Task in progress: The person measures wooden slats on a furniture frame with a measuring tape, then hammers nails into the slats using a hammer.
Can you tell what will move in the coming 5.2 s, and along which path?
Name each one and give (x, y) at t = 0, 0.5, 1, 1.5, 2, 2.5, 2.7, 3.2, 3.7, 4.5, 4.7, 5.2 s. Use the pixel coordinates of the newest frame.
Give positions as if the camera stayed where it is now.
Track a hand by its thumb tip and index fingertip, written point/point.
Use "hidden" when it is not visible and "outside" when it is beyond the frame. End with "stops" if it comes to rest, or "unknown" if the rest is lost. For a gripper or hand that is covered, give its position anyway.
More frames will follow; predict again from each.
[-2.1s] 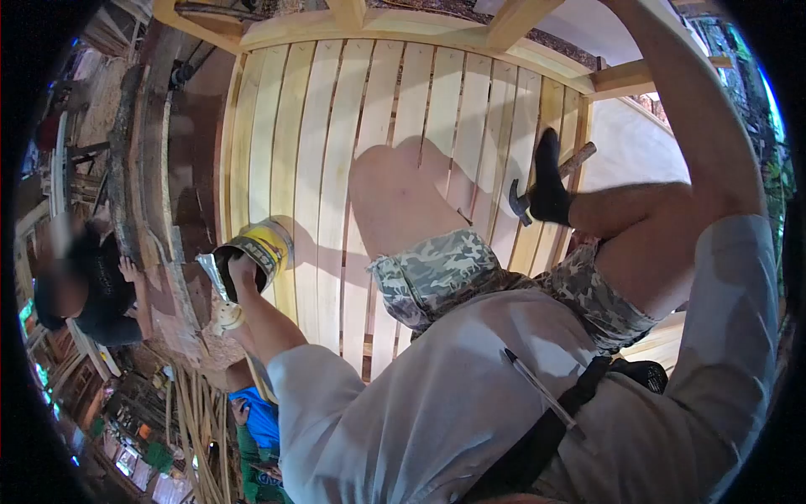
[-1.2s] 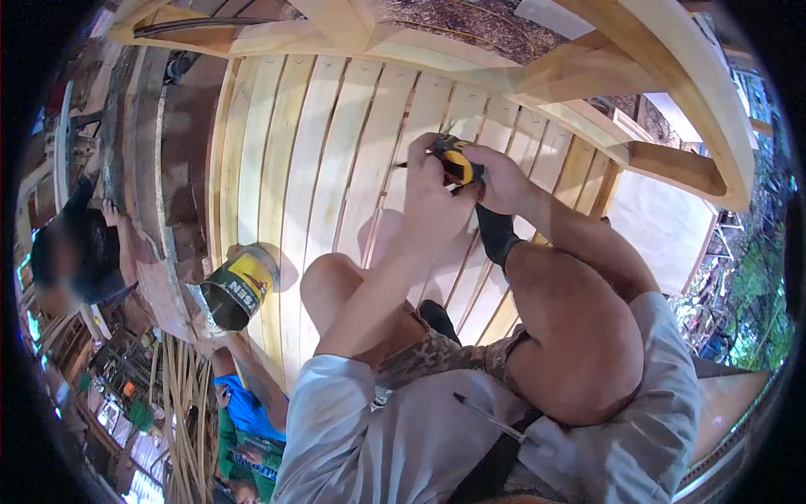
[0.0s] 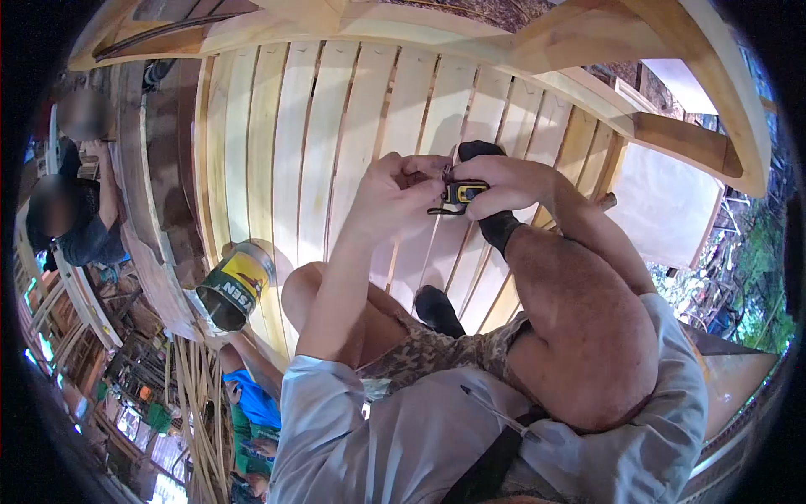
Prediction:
yellow and black tape measure: (466, 193) (462, 187) (473, 152) (476, 164) (525, 149) (584, 126) (553, 118) (544, 106) stops
left hand: (438, 181)/(442, 172) (342, 159)/(343, 148) (200, 297)/(202, 309) (475, 177)/(470, 156) (412, 118)/(411, 117) (266, 69)/(266, 72) (308, 62)/(307, 67) (380, 111)/(365, 111) (386, 128)/(368, 131) (371, 119)/(366, 124) (304, 185)/(344, 205) (181, 355)/(257, 409)
right hand: (473, 217)/(455, 195) (465, 212)/(450, 182) (463, 169)/(464, 162) (471, 191)/(461, 136) (516, 158)/(512, 141) (574, 130)/(575, 128) (543, 114)/(544, 113) (531, 105)/(534, 104) stops

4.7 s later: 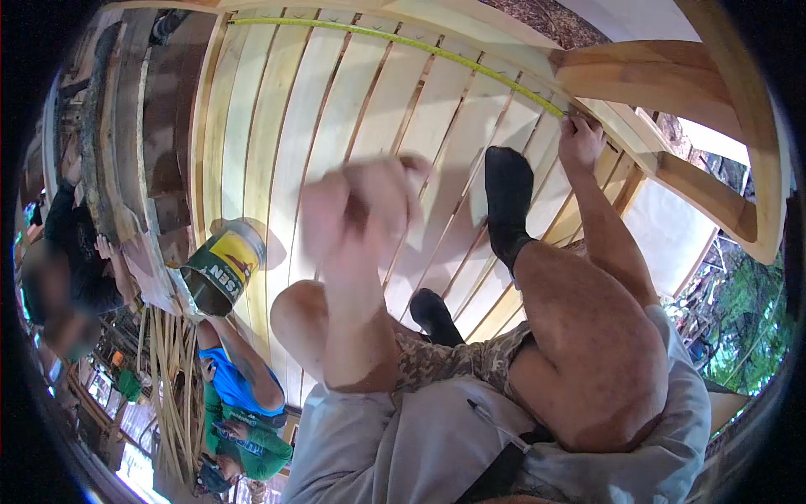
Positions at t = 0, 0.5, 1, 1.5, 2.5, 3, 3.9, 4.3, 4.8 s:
yellow and black tape measure: (574, 121) (575, 122) (575, 121) (577, 121) (587, 183) (614, 194) (539, 202) (508, 197) (365, 139)
left hand: (344, 192)/(388, 222) (200, 441)/(287, 470) (202, 462)/(261, 479) (190, 443)/(242, 483) (390, 134)/(386, 134) (442, 164)/(447, 173) (536, 206)/(532, 186) (512, 202)/(508, 178) (374, 142)/(363, 134)
right hand: (565, 118)/(569, 115) (563, 118)/(567, 117) (564, 118)/(569, 113) (564, 119)/(568, 117) (569, 179)/(573, 182) (599, 191)/(605, 188) (540, 196)/(532, 199) (525, 204)/(512, 202) (577, 165)/(566, 158)

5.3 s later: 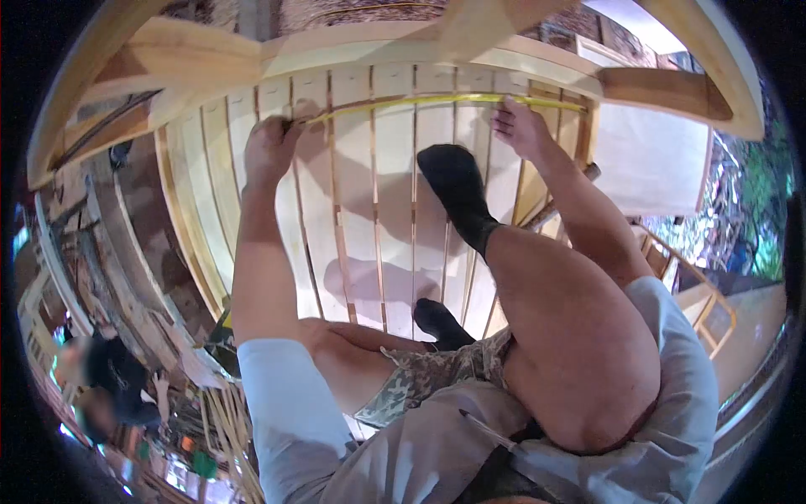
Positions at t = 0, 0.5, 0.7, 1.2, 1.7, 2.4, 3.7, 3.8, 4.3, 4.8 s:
yellow and black tape measure: (285, 129) (297, 96) (299, 96) (301, 94) (307, 98) (309, 135) hidden hidden hidden hidden
claw hammer with wooden handle: (544, 215) (544, 215) (544, 215) (544, 215) (544, 215) (544, 215) (539, 211) (544, 210) (588, 222) (562, 223)
left hand: (298, 125)/(288, 126) (307, 100)/(291, 104) (307, 102)/(293, 106) (309, 98)/(298, 102) (317, 97)/(306, 106) (317, 133)/(311, 132) (232, 360)/(237, 365) (235, 355)/(235, 366) (217, 340)/(213, 341) (390, 214)/(370, 200)
right hand: (504, 97)/(496, 107) (504, 94)/(496, 107) (504, 93)/(496, 107) (501, 88)/(496, 107) (502, 88)/(497, 107) (509, 92)/(499, 101) (573, 295)/(575, 290) (577, 294)/(578, 288) (551, 259)/(551, 246) (546, 249)/(544, 236)

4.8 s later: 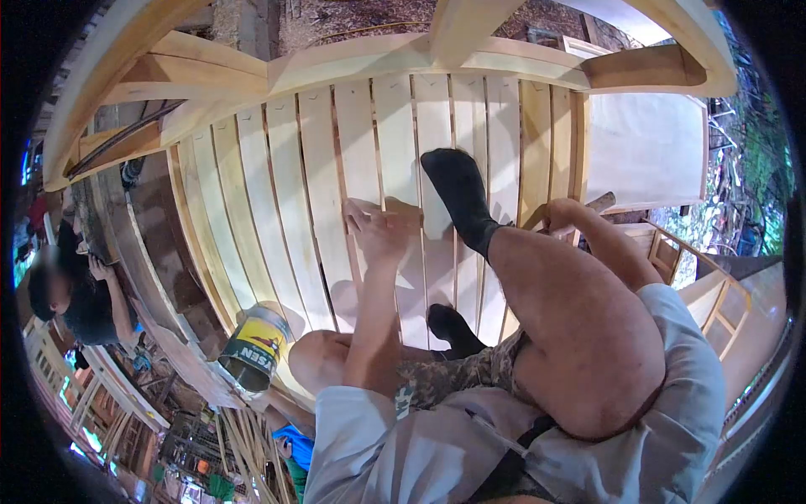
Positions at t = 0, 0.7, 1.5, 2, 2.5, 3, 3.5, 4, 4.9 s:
claw hammer with wooden handle: (567, 217) (589, 211) hidden hidden hidden hidden hidden hidden hidden
left hand: (398, 220)/(378, 206) (346, 224)/(326, 237) (345, 223)/(335, 234) (330, 224)/(316, 236) (315, 223)/(297, 242) (311, 224)/(297, 242) (280, 228)/(272, 245) (282, 228)/(277, 245) (255, 234)/(253, 245)
right hand: (554, 244)/(551, 232) (521, 223)/(517, 210) (389, 168)/(385, 141) (338, 170)/(325, 118) (335, 163)/(300, 123) (336, 165)/(299, 136) stops

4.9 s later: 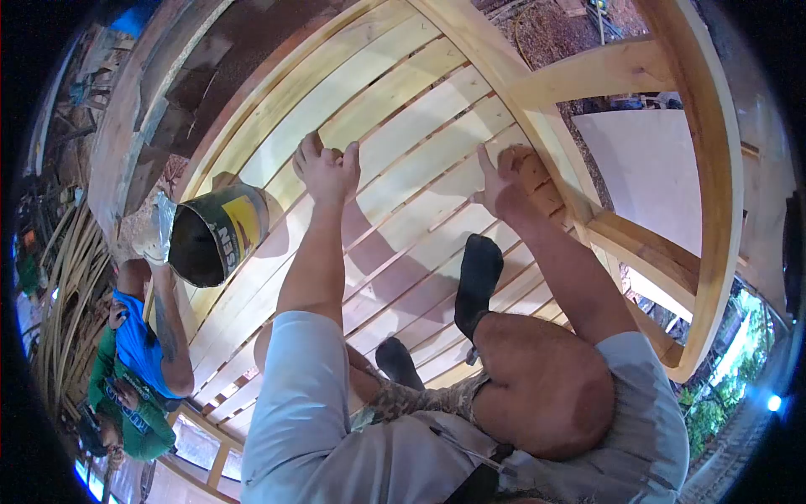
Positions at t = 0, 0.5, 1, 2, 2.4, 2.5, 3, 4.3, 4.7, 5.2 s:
claw hammer with wooden handle: hidden hidden (514, 317) (510, 359) (479, 367) (475, 361) (474, 350) (442, 191) (429, 175) (419, 171)
left hand: (357, 148)/(337, 149) (355, 147)/(336, 156) (360, 147)/(340, 156) (352, 97)/(328, 93) (349, 101)/(334, 102) (347, 100)/(332, 106) (346, 101)/(334, 108) (358, 91)/(349, 94) (360, 93)/(352, 97) (361, 91)/(358, 94)
right hand: (474, 200)/(482, 145) (476, 196)/(485, 141) (481, 186)/(492, 142) (503, 361)/(518, 347) (476, 366)/(482, 365) (459, 355)/(462, 355) (467, 334)/(473, 331) (437, 209)/(441, 207) (437, 207)/(441, 198) (443, 204)/(445, 196)

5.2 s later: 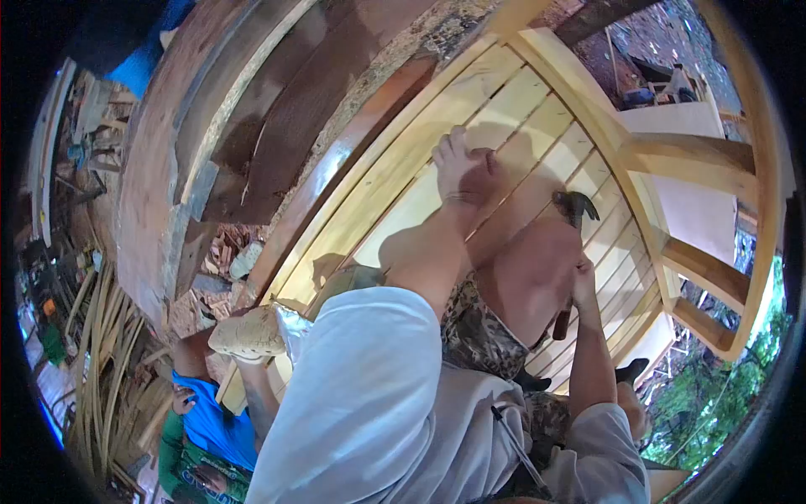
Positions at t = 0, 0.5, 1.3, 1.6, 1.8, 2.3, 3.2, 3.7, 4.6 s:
claw hammer with wooden handle: (573, 246) (596, 214) (595, 199) (586, 191) (600, 172) (578, 130) (568, 144) (569, 152) (568, 131)
right hand: (563, 258)/(561, 249) (583, 243)/(586, 234) (584, 245)/(587, 243) (583, 230)/(580, 224) (593, 218)/(591, 208) (583, 181)/(584, 178) (572, 191)/(573, 192) (572, 201)/(574, 199) (576, 179)/(582, 178)

